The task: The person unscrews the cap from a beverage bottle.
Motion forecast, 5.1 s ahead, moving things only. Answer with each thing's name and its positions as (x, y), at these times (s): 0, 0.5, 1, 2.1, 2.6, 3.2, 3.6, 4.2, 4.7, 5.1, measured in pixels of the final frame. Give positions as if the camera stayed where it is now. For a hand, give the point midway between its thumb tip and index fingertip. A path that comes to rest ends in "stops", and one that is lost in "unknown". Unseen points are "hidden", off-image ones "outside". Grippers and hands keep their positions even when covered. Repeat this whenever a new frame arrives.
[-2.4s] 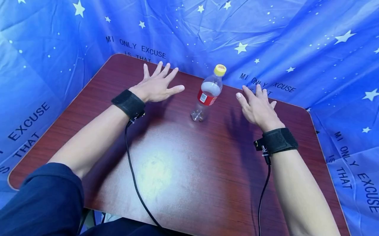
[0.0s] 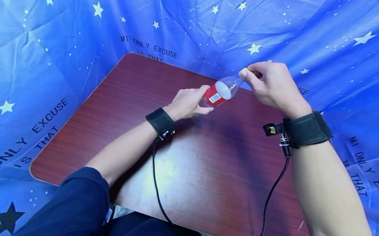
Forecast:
yellow bottle cap: (243, 73) (243, 77) (247, 80) (245, 80) (248, 82) (247, 83) (247, 83) (250, 85) (248, 86) (248, 83)
right hand: (247, 74) (250, 67) (250, 76) (247, 76) (260, 84) (250, 84) (252, 87) (255, 81) (251, 83) (250, 82)

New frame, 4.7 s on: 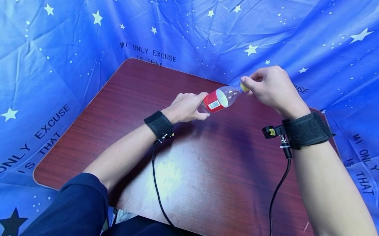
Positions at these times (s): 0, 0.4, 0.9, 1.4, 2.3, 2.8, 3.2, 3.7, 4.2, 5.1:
clear plastic bottle with red label: (216, 102) (216, 102) (215, 101) (215, 102) (214, 101) (214, 99) (215, 100) (214, 99) (210, 98) (208, 95)
yellow bottle cap: (245, 87) (244, 83) (244, 82) (244, 85) (243, 84) (242, 80) (243, 83) (241, 78) (252, 77) (247, 105)
right hand: (247, 83) (246, 82) (251, 71) (246, 82) (246, 81) (245, 77) (246, 76) (244, 76) (255, 77) (250, 107)

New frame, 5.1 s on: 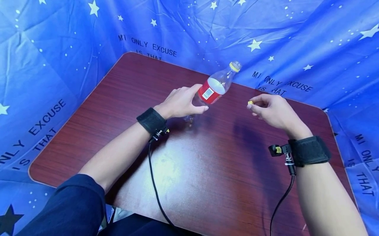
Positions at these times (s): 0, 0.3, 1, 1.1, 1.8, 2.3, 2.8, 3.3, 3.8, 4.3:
clear plastic bottle with red label: (210, 92) (210, 91) (210, 91) (210, 91) (211, 90) (211, 90) (211, 89) (215, 92) (216, 95) (218, 97)
yellow bottle cap: (250, 104) (249, 111) (247, 124) (247, 125) (247, 133) (245, 137) stops
left hand: (211, 98) (211, 97) (211, 98) (211, 98) (212, 98) (213, 98) (212, 96) (215, 99) (217, 102) (219, 104)
right hand: (253, 105) (253, 113) (251, 125) (251, 127) (250, 134) (248, 137) (247, 136) (250, 105) (238, 92) (233, 88)

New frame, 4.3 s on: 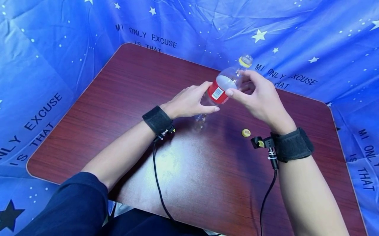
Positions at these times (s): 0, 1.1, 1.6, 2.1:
clear plastic bottle with red label: (220, 91) (219, 89) (217, 91) (213, 94)
left hand: (221, 98) (217, 99) (216, 101) (213, 105)
right hand: (237, 82) (233, 79) (229, 81) (225, 88)

